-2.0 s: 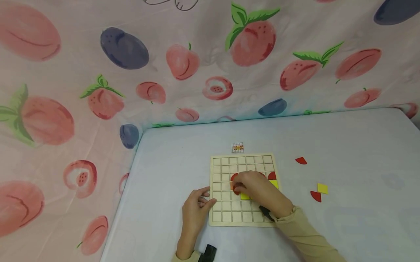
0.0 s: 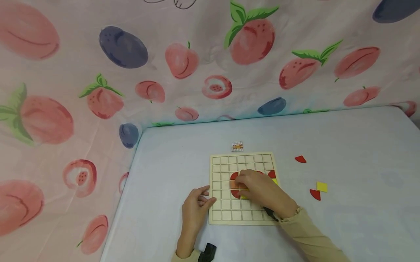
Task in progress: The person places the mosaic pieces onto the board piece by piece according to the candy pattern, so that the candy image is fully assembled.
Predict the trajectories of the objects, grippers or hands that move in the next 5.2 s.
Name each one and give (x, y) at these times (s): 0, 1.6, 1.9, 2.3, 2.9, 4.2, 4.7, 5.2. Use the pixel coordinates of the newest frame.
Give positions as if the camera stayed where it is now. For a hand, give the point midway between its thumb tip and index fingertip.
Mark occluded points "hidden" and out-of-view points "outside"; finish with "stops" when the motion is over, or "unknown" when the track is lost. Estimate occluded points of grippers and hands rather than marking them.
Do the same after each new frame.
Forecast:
yellow square tile: (322, 187) (322, 187) (322, 187) (322, 187) (322, 186) (285, 177) (270, 178) (254, 177)
right hand: (238, 191) (294, 185) (303, 187) (316, 189) (321, 191) (283, 179) (269, 180) (254, 179)

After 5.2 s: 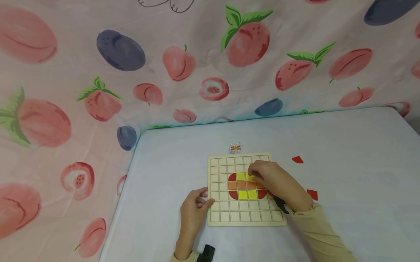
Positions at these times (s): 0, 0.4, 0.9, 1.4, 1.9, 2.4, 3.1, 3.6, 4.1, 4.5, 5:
yellow square tile: (251, 178) (241, 179) (231, 182) (225, 184) stops
right hand: (252, 179) (241, 180) (230, 182) (224, 184) (222, 185) (222, 185) (230, 181) (245, 175) (258, 171) (271, 168) (284, 164)

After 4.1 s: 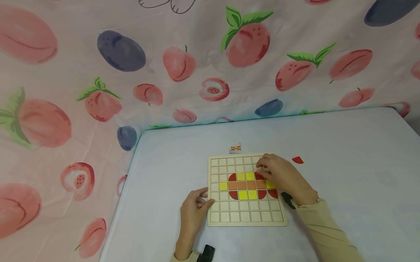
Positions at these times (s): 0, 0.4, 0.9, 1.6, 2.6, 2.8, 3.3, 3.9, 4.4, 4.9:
red quarter-circle tile: (298, 160) (298, 160) (298, 160) (298, 159) (291, 160) (285, 160) (273, 158) (256, 162) (245, 165) (231, 171)
right hand: (258, 171) (271, 168) (284, 164) (295, 164) (289, 163) (283, 163) (272, 161) (256, 166) (242, 167) (230, 171)

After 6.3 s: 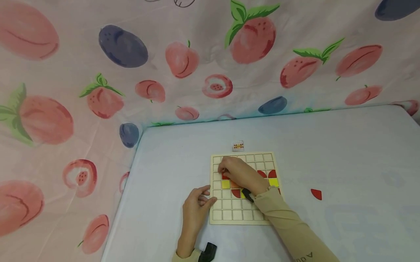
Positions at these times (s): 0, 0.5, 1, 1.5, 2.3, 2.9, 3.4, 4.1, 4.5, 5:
red quarter-circle tile: (317, 194) (317, 194) (317, 194) (317, 194) hidden hidden hidden (317, 192) (315, 190) (304, 184)
right hand: (222, 174) (223, 174) (229, 173) (241, 174) (266, 176) (289, 178) (304, 184) (315, 196) (314, 194) (302, 187)

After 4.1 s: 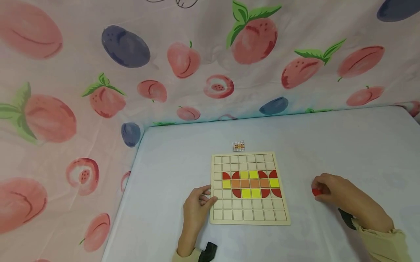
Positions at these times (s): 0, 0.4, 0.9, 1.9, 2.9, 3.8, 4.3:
red quarter-circle tile: (317, 192) (315, 191) (305, 184) (268, 180) (237, 186) (226, 194) (226, 194)
right hand: (316, 196) (315, 195) (302, 187) (265, 183) (236, 186) (226, 193) (226, 194)

